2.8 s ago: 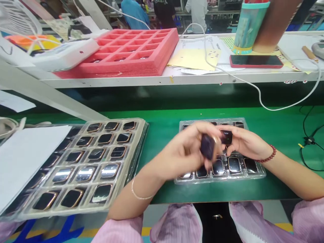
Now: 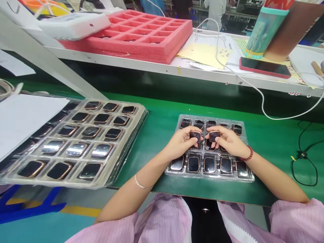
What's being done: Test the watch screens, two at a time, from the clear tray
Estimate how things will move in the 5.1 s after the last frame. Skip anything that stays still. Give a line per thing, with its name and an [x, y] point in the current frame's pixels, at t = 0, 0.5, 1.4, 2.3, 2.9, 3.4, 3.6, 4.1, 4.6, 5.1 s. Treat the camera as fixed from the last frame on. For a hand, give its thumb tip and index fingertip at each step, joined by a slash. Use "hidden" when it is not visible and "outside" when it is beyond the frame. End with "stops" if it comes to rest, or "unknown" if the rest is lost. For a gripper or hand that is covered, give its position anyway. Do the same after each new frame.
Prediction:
rose-gold smartwatch with black screen: [195, 136] [193, 136] [199, 138] [199, 137] [193, 137] [187, 137] [184, 137] [179, 137] hidden hidden
rose-gold smartwatch with black screen: [215, 136] [214, 137] [212, 135] [212, 135] [214, 135] [196, 142] stops
rose-gold smartwatch with black screen: [209, 144] [209, 144] [209, 144] [209, 144] [209, 144] [209, 144] [209, 144] [208, 133] [209, 131] [210, 134]
rose-gold smartwatch with black screen: [225, 147] [225, 147] [225, 147] [225, 147] [225, 147] [225, 147] [225, 147] [228, 136] [227, 129] [224, 134]
left hand: [201, 140]/[201, 132] [199, 139]/[200, 129] [200, 141]/[203, 127] [199, 139]/[202, 129] [197, 139]/[199, 130] [188, 133]/[189, 134] [205, 140]/[205, 139] [212, 136]/[215, 132] [210, 131]/[215, 122] [212, 134]/[216, 127]
right hand: [212, 140]/[206, 130] [212, 141]/[205, 130] [212, 140]/[207, 129] [213, 138]/[207, 128] [213, 139]/[208, 131] [205, 137]/[206, 139] [223, 142]/[225, 141] [224, 133]/[229, 132] [229, 130]/[221, 120] [226, 137]/[217, 128]

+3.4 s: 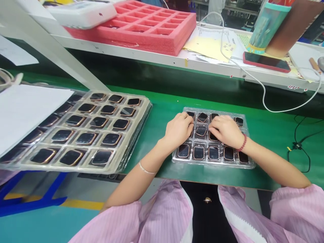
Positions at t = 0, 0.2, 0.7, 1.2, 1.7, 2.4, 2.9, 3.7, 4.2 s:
rose-gold smartwatch with black screen: [193, 127] [190, 127] [185, 127] hidden hidden hidden hidden hidden hidden
rose-gold smartwatch with black screen: [213, 136] [213, 136] [212, 124] [214, 121] [215, 124] [212, 127] [211, 125] stops
rose-gold smartwatch with black screen: [228, 136] [228, 136] [231, 126] [230, 120] [227, 124] [231, 127] stops
left hand: [193, 124]/[194, 125] [209, 130]/[209, 130] [216, 126]/[218, 123] [215, 121]/[219, 113] [217, 124]/[219, 118] [215, 124]/[217, 125] [214, 127]/[216, 123] [214, 127]/[215, 123] [213, 128]/[215, 120]
right hand: [209, 128]/[210, 130] [226, 132]/[227, 132] [228, 123]/[231, 123] [232, 121]/[224, 112] [229, 126]/[220, 119] [229, 123]/[223, 123] [226, 127]/[222, 123] [226, 127]/[222, 124] [225, 130]/[222, 122]

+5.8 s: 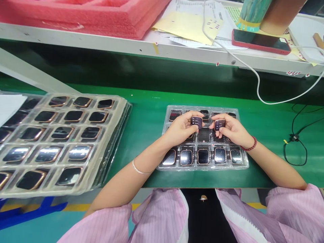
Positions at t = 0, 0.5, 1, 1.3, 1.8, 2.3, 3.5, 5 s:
left hand: [201, 129]/[203, 117] [201, 127]/[203, 122] [201, 127]/[204, 123] [200, 128]/[204, 123] [202, 129]/[203, 120] [201, 130]/[203, 119] [200, 131]/[204, 117] [205, 125]/[203, 125]
right hand: [217, 130]/[212, 119] [216, 127]/[212, 122] [216, 127]/[212, 123] [216, 127]/[211, 123] [216, 131]/[210, 122] [216, 131]/[210, 122] [216, 132]/[210, 121] [217, 127]/[211, 126]

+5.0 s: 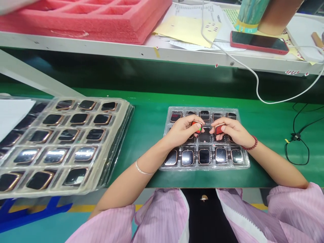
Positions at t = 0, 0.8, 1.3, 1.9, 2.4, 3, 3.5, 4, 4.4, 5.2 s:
rose-gold smartwatch with black screen: [197, 127] [198, 123] [197, 123] [197, 124] [198, 124] [199, 124] [196, 124] [197, 121] [191, 111] [200, 125]
rose-gold smartwatch with black screen: [220, 130] [223, 128] [222, 127] [220, 124] [222, 126] [223, 127] [220, 125] [220, 121] [224, 115] [221, 125]
left hand: [205, 125]/[204, 125] [199, 124]/[205, 115] [202, 125]/[204, 120] [202, 130]/[203, 121] [200, 131]/[204, 120] [199, 129]/[206, 119] [204, 128]/[204, 122] [203, 132]/[203, 113] [190, 109]/[199, 111] [203, 133]/[207, 118]
right hand: [217, 127]/[211, 126] [217, 129]/[215, 128] [217, 130]/[214, 125] [217, 131]/[212, 120] [217, 133]/[214, 125] [219, 132]/[216, 124] [218, 128]/[213, 120] [216, 131]/[214, 110] [232, 111]/[216, 115] [215, 132]/[213, 122]

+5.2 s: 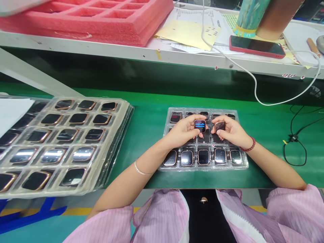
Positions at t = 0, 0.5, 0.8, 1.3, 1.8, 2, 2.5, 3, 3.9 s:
rose-gold smartwatch with black screen: [220, 126] [220, 127] [220, 127] [220, 127] [220, 127] [220, 127] [220, 127] [222, 128] [220, 133]
right hand: [214, 133]/[212, 123] [215, 133]/[213, 125] [215, 134]/[213, 125] [215, 134]/[213, 125] [215, 133]/[213, 124] [216, 129]/[213, 124] [216, 130]/[213, 125] [218, 134]/[215, 125] [225, 127]/[211, 124]

